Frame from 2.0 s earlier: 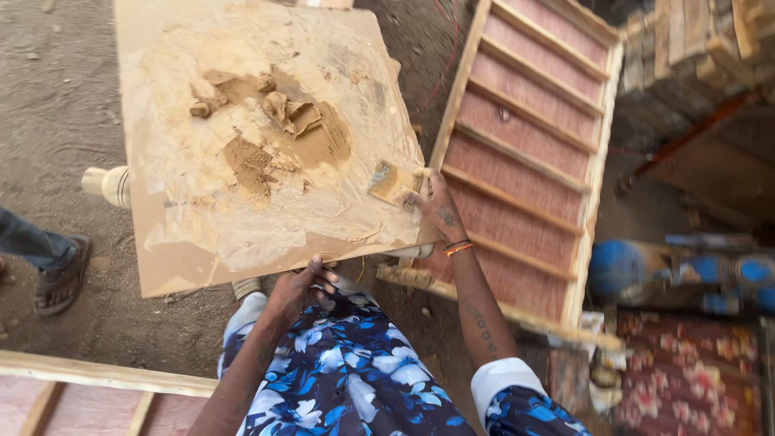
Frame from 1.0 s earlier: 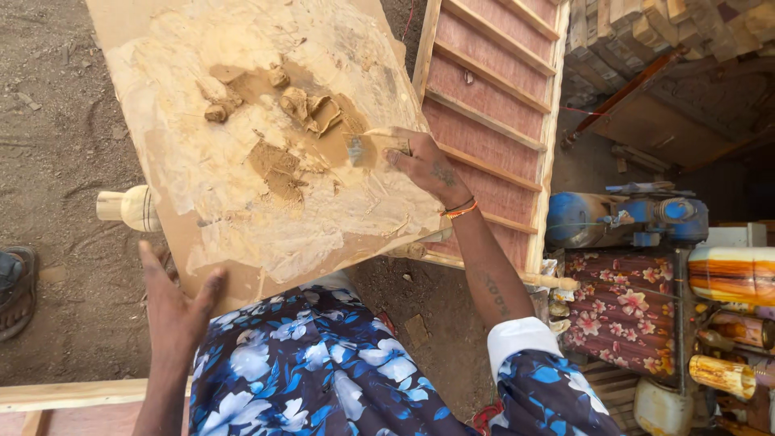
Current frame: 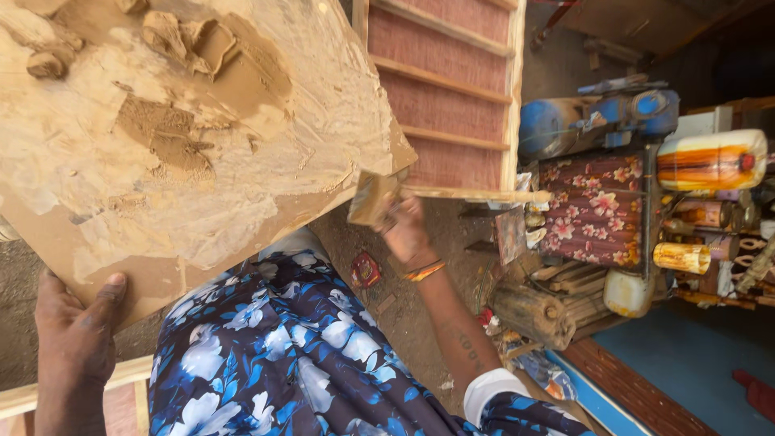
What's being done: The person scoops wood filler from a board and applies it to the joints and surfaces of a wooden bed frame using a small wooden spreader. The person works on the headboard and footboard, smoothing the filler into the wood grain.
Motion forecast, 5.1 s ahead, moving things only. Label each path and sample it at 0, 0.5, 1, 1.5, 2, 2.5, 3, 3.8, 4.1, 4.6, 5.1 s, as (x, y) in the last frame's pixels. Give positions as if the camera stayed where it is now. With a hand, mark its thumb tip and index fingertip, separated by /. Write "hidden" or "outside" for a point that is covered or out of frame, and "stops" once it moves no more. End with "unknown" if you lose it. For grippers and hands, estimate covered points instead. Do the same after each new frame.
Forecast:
square board with wood filler: (182, 103) (201, 127) (204, 130) (199, 145) (193, 123) (187, 139) (151, 87) (153, 73) (171, 95) (173, 100) (177, 111)
small flat filler spreader: (374, 200) (326, 221) (315, 228) (332, 246) (283, 282) (255, 253) (275, 290) (388, 220) (386, 211) (309, 246) (329, 234)
left hand: (121, 278)/(87, 254) (123, 278)/(93, 249) (123, 276)/(94, 250) (123, 279)/(96, 250) (124, 271)/(100, 245) (124, 277)/(98, 253) (122, 278)/(98, 247) (120, 285)/(102, 260) (119, 284)/(98, 257) stops
right hand: (387, 195)/(382, 188) (334, 226)/(336, 221) (332, 237)/(324, 235) (321, 266)/(334, 268) (292, 285)/(286, 275) (233, 274)/(237, 278) (286, 297)/(295, 284) (404, 216)/(409, 201) (397, 203)/(404, 195) (315, 235)/(322, 227) (333, 228)/(340, 217)

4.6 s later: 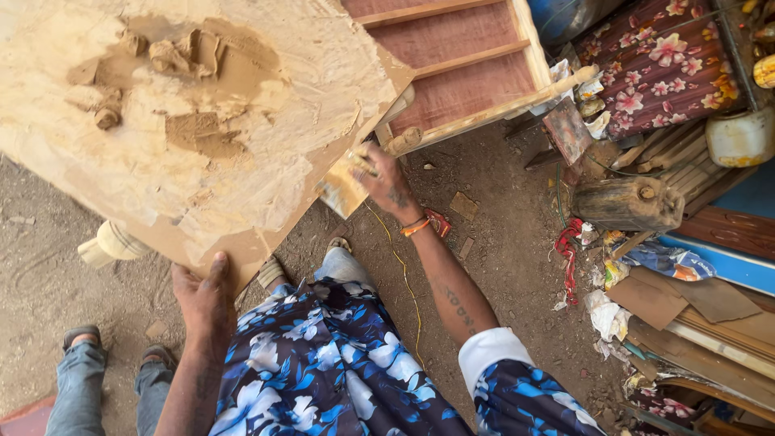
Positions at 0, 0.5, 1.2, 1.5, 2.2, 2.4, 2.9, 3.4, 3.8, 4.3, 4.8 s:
square board with wood filler: (194, 103) (201, 110) (202, 107) (203, 110) (201, 110) (203, 114) (203, 110) (201, 111) (202, 112) (198, 116) (214, 114)
small flat filler spreader: (348, 182) (358, 163) (389, 109) (389, 109) (368, 131) (389, 96) (394, 94) (394, 98) (378, 114) (359, 106) (447, 169)
left hand: (221, 255)/(198, 241) (220, 254)/(196, 240) (221, 256)/(194, 241) (219, 256)/(195, 243) (217, 257)/(192, 243) (218, 258)/(191, 243) (219, 255)/(195, 242) (222, 262)/(202, 250) (223, 265)/(207, 249) (193, 283)/(181, 275) (182, 283)/(175, 284)
right hand: (348, 169)/(351, 162) (358, 155)/(361, 145) (395, 97)/(401, 88) (398, 97)/(402, 84) (373, 100)/(373, 87) (384, 87)/(388, 84) (387, 89)/(390, 75) (390, 93)/(389, 83) (373, 109)/(374, 94) (362, 96)/(368, 72) (448, 162)/(454, 156)

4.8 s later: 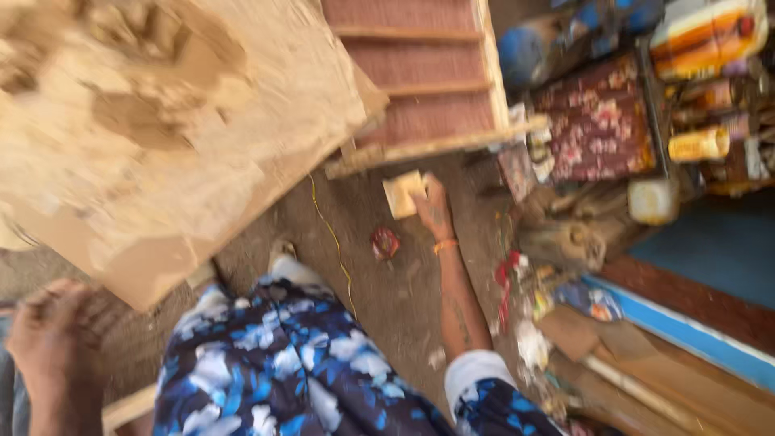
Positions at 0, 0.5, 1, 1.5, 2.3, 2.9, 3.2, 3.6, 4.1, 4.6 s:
square board with wood filler: (157, 97) (157, 97) (141, 96) stops
small flat filler spreader: (404, 194) (379, 154) (307, 171) (307, 151) (310, 151) (322, 145) (326, 142) (326, 133) (366, 96) (344, 87)
left hand: (81, 286)/(71, 287) (117, 274)/(102, 264) (153, 262)/(150, 244) (157, 260)/(152, 242) (152, 262)/(151, 245) (151, 266)/(152, 250) (146, 261)/(145, 244) (152, 262)/(153, 248) stops
right hand: (406, 187)/(413, 182) (383, 160)/(382, 146) (302, 187)/(296, 163) (299, 173)/(295, 152) (306, 161)/(299, 144) (326, 151)/(310, 134) (322, 145)/(310, 134) (329, 140)/(312, 129) (371, 94)/(373, 77) (333, 89)/(333, 80)

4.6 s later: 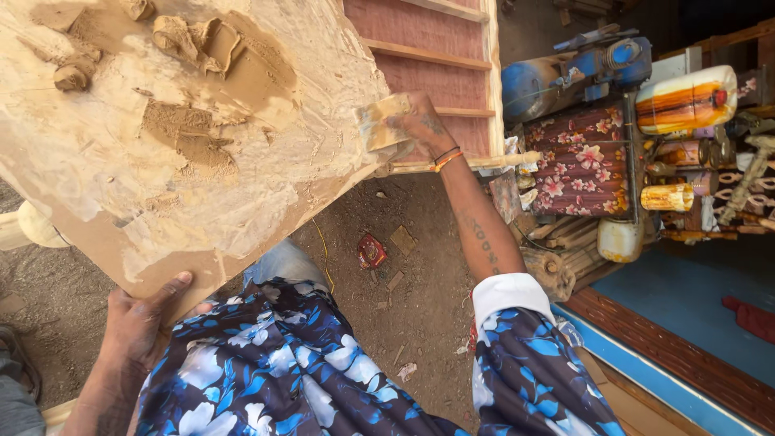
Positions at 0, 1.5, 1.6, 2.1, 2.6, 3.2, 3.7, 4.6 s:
square board with wood filler: (194, 109) (214, 136) (215, 139) (214, 146) (206, 143) (197, 143) (205, 130) (213, 141)
small flat filler spreader: (385, 122) (317, 157) (316, 187) (276, 179) (237, 195) (243, 186) (381, 108) (374, 144)
left hand: (183, 280)/(182, 263) (190, 277)/(158, 263) (189, 277)/(156, 263) (187, 277)/(154, 263) (187, 282)/(155, 268) (178, 286)/(144, 265) (178, 280)/(155, 262) (163, 277)/(136, 258)
right hand: (376, 123)/(375, 114) (316, 164)/(306, 151) (312, 175)/(308, 166) (279, 188)/(274, 180) (238, 207)/(216, 181) (252, 189)/(249, 181) (381, 102)/(377, 89) (373, 149)/(363, 128)

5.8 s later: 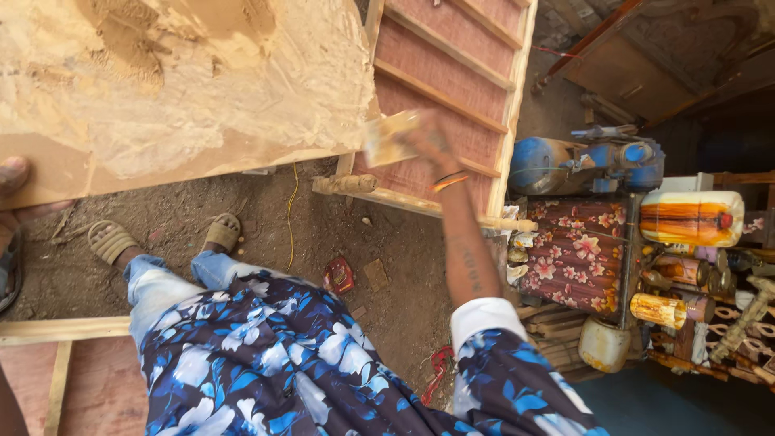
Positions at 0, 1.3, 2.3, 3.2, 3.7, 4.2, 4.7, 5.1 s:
square board with wood filler: (163, 48) (141, 46) (129, 38) (106, 15) (108, 5) (109, 10) (114, 12) (108, 16)
small flat filler spreader: (392, 138) (371, 122) (212, 182) (217, 142) (131, 180) (64, 180) (150, 159) (17, 199)
left hand: (35, 154)/(57, 159) (9, 156)/outside outside outside outside outside outside outside
right hand: (388, 141)/(384, 129) (371, 122)/(366, 108) (226, 184)/(224, 166) (210, 139)/(217, 125) (128, 179)/(134, 159) (60, 171)/(67, 153) (150, 157)/(153, 139) (42, 190)/(48, 153)

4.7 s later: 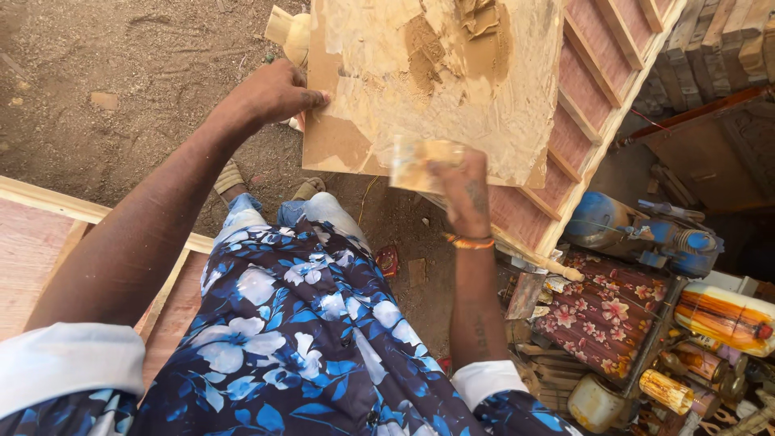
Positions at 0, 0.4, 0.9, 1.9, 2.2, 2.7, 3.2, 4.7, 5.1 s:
square board with wood filler: (434, 51) (429, 53) (432, 51) (428, 44) (428, 46) (425, 45) (426, 38) stops
small flat filler spreader: (424, 165) (365, 177) (395, 170) (391, 137) (382, 112) (403, 77) (383, 97) (330, 68) outside
left hand: (322, 101)/(309, 110) (321, 97)/(310, 106) (311, 100)/(308, 121) (365, 168)/(366, 160) (366, 167)/(364, 154) (370, 160)/(366, 148) (368, 159)/(364, 153) (360, 162)/(362, 160) (353, 167)/(352, 155)
right hand: (429, 165)/(429, 150) (385, 177)/(393, 152) (407, 172)/(422, 152) (393, 160)/(387, 146) (396, 132)/(385, 116) (408, 88)/(406, 79) (395, 94)/(399, 91) (339, 58)/(339, 50) (379, 17)/(385, 10)

